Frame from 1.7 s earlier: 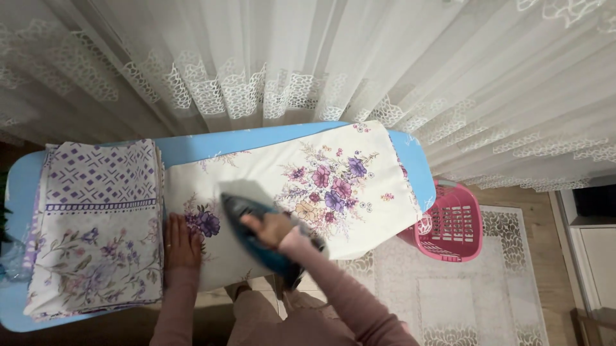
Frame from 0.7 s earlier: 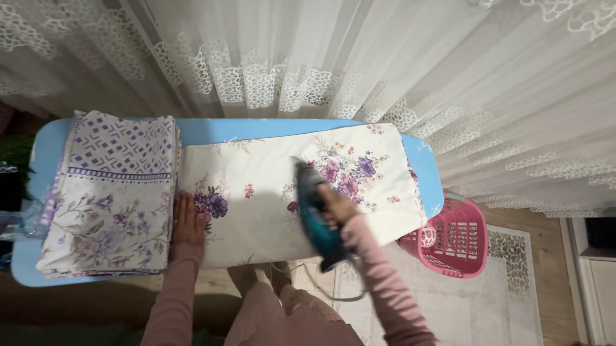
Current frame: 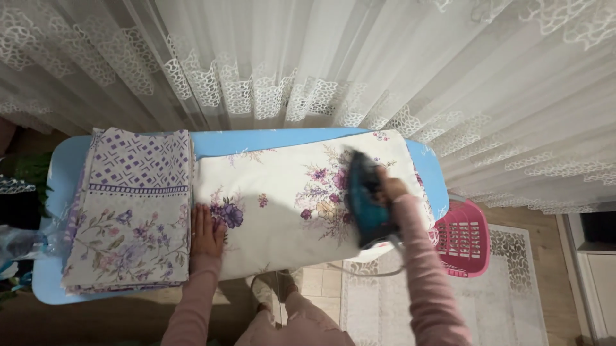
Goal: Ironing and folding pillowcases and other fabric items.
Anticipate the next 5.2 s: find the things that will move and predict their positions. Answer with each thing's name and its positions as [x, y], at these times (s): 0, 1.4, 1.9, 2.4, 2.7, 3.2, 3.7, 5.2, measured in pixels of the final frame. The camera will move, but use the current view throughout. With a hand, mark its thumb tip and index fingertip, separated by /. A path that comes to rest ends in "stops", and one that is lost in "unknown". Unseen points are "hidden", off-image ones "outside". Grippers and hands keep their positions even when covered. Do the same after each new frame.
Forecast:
teal and black steam iron: [368, 199] [415, 194] [427, 229] [417, 229] [382, 218] [307, 228] [278, 194] [295, 247]
cream floral pillowcase: [303, 202] [303, 202] [303, 202] [314, 197] [314, 192] stops
left hand: [222, 224]/[205, 205] [228, 224]/[209, 203] [276, 223]/[264, 204] [313, 182]/[313, 162] [300, 174]/[298, 153] [226, 222]/[217, 202] [219, 256]/[200, 240] [240, 248]/[227, 228]
right hand: [378, 168]/[378, 189] [431, 163]/[427, 184] [446, 198]/[440, 219] [438, 205]/[428, 228] [395, 192]/[389, 215] [291, 217]/[288, 218] [265, 166]/[280, 187] [280, 237]/[297, 245]

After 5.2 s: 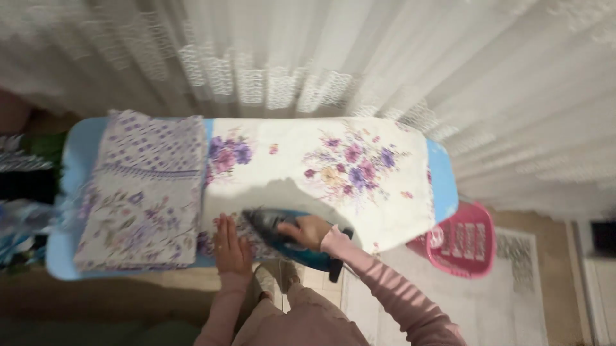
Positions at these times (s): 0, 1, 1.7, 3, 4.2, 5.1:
teal and black steam iron: [296, 239] [369, 230] [460, 217] [465, 209] [512, 187] [497, 192]
cream floral pillowcase: [313, 187] [313, 187] [313, 187] [313, 187] [314, 193] [313, 200]
left hand: [242, 237]/[230, 217] [288, 201]/[279, 179] [342, 218]/[345, 211] [297, 215]/[294, 190] [312, 246]/[311, 239] [353, 262]/[352, 259]
right hand: [282, 229]/[299, 237] [353, 214]/[354, 228] [469, 192]/[458, 212] [434, 208]/[433, 219] [466, 194]/[467, 195] [364, 240]/[368, 230]

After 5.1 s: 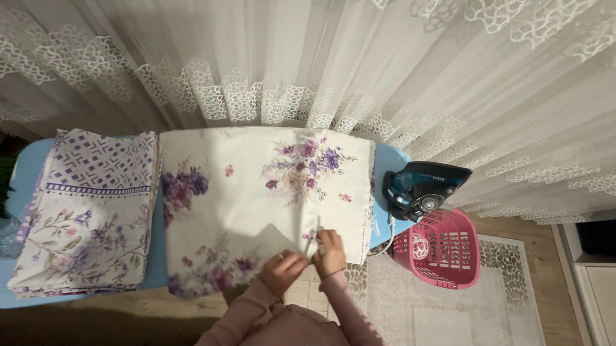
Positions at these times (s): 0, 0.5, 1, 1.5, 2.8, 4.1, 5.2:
cream floral pillowcase: [266, 204] [297, 205] [298, 204] [300, 167] [259, 198] [295, 202] [310, 199]
left hand: [303, 261]/[302, 259] [276, 164]/[272, 153] [279, 148]/[270, 147] [199, 107]/[201, 108] [186, 250]/[180, 254] [286, 225]/[267, 191] [286, 224]/[272, 223]
right hand: [317, 240]/[319, 230] [378, 254]/[374, 251] [377, 246]/[376, 239] [430, 136]/[431, 134] [343, 243]/[351, 239] [283, 284]/[278, 263] [339, 215]/[355, 217]

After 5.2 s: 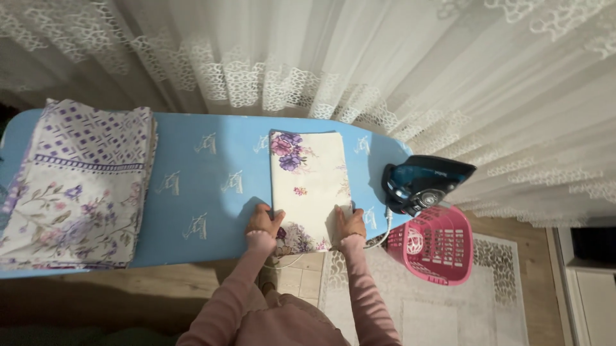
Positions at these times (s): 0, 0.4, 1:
cream floral pillowcase: [308, 190] [297, 200] [168, 213]
left hand: [282, 214]/[267, 212] [267, 214]/[258, 209] [103, 193]/[121, 166]
right hand: [338, 208]/[354, 212] [325, 213]/[322, 212] [231, 192]/[220, 184]

